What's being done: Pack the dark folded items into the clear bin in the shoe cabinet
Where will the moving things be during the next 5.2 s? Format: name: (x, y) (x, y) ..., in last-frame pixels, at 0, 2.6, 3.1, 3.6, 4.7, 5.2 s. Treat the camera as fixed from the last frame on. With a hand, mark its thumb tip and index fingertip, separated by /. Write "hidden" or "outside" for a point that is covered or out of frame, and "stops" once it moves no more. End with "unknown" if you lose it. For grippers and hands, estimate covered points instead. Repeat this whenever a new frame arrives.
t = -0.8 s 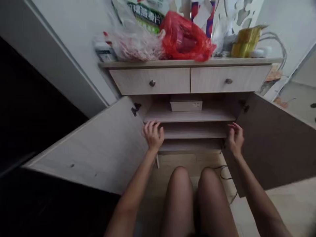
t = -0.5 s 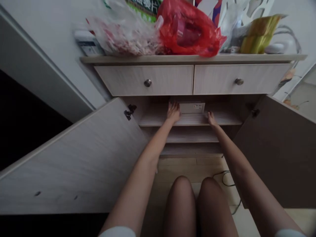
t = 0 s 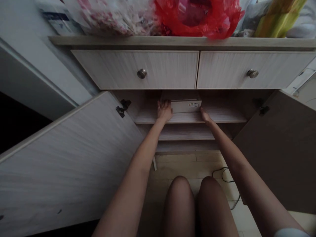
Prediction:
white plastic drawer case: (183, 105) (154, 107) (155, 108) (155, 107) (155, 107) (152, 109)
left hand: (171, 109)/(170, 101) (150, 109)/(150, 106) (150, 110)/(149, 106) (151, 110)/(149, 106) (152, 105)/(148, 104) unknown

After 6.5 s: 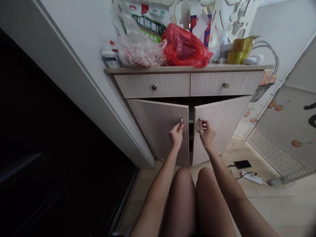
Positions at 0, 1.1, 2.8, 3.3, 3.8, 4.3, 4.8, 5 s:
left cabinet door: (162, 130) (161, 126) (161, 128) (161, 128) (160, 127) (159, 132) (146, 144) (134, 148)
right cabinet door: (221, 128) (219, 123) (218, 126) (218, 126) (217, 125) (223, 129) (239, 141) (248, 144)
left hand: (183, 126)/(183, 123) (186, 116)/(187, 116) (179, 115)/(185, 128) (181, 115)/(185, 126) (186, 117)/(187, 117) (176, 134)/(177, 134) (143, 157)/(140, 157) (123, 165)/(121, 166)
right hand: (201, 121)/(201, 122) (194, 111)/(194, 112) unknown

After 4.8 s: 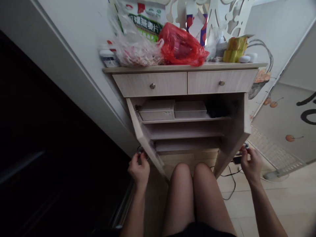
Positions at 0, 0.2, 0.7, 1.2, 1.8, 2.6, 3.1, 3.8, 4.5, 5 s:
left cabinet door: (146, 142) (134, 145) (116, 149) (107, 147) stops
right cabinet door: (235, 137) (244, 139) (251, 137) (260, 135) stops
clear plastic bin: (191, 109) (191, 109) (191, 109) (191, 109) (190, 110) (192, 157) stops
navy plaid folded umbrella: hidden hidden hidden hidden hidden hidden hidden (205, 112) (190, 151) (190, 148)
left hand: (143, 154)/(140, 154) (124, 161)/(122, 162) (95, 160)/(86, 171) (167, 128)/(163, 122) (180, 113)/(181, 114) (176, 171)/(179, 173) (174, 167)/(176, 165) stops
right hand: (243, 150)/(241, 151) (260, 155)/(258, 157) unknown

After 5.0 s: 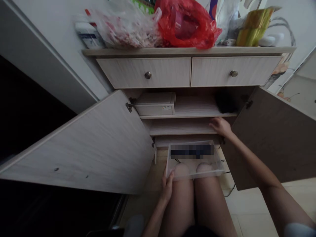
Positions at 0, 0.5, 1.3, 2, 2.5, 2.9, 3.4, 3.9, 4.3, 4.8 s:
blue folded umbrella: hidden hidden (205, 149) (192, 159) (195, 160) stops
black plaid folded umbrella: hidden hidden (226, 103) (226, 103) (224, 101) (225, 103) (214, 113) (196, 161) (194, 170) (193, 171)

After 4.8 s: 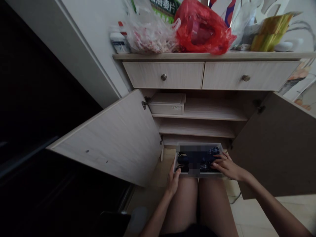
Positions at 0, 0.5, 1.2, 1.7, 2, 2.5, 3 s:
white plastic drawer case: (167, 105) (167, 105) (176, 106) (184, 108) (175, 112) (173, 128) (174, 128)
clear plastic bin: (200, 160) (203, 161) (203, 162) (203, 160) (213, 158) (228, 135) (223, 136)
black plaid folded umbrella: (199, 168) (208, 165) stops
left hand: (179, 168)/(179, 161) (176, 155)/(176, 151) (190, 109)/(190, 105) (168, 103)/(169, 108) (157, 114)/(158, 116) (149, 133)/(153, 131) (152, 133)/(155, 133)
right hand: (212, 165)/(211, 171) (221, 160)/(214, 159) (225, 158)/(217, 156) (225, 159)/(218, 156) (235, 159)/(229, 160) (252, 141)/(248, 142) (243, 134)/(238, 134)

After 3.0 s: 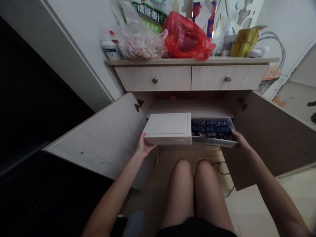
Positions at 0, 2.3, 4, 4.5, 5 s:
left cabinet door: (109, 140) (109, 140) (109, 140) (122, 140) (133, 140)
white plastic drawer case: (168, 128) (186, 108) (187, 101) stops
left hand: (146, 134)/(149, 133) (170, 115)/(166, 114) (164, 130)/(165, 133) unknown
right hand: (229, 129)/(225, 129) (203, 113)/(206, 111) (219, 135)/(219, 136) unknown

